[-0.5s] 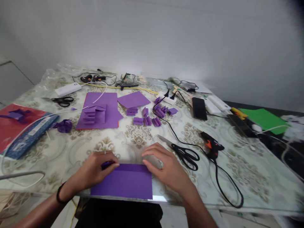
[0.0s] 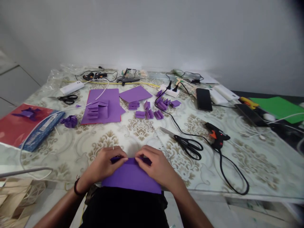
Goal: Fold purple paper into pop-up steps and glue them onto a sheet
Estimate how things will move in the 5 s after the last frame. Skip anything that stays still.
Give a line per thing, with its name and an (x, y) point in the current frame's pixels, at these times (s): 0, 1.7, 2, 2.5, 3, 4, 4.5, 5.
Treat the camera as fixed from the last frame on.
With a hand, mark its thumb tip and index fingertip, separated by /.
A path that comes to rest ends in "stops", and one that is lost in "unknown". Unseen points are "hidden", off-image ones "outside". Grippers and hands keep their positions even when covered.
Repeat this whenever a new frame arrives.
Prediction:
creased purple paper rectangle: (132, 176) (126, 136) (124, 137) (125, 139) (126, 138) (127, 138) (127, 138) (128, 141)
left hand: (126, 157)/(127, 161) (107, 142)/(111, 140) (108, 144)/(112, 142) (109, 145)/(113, 144) (111, 146)/(114, 144) (112, 146)/(114, 145) (112, 147)/(114, 146) (114, 151)/(116, 151)
right hand: (137, 157)/(136, 161) (120, 226)/(107, 212) (140, 202)/(132, 194) (129, 196)/(120, 186) (155, 197)/(147, 192) outside (182, 216)/outside unknown

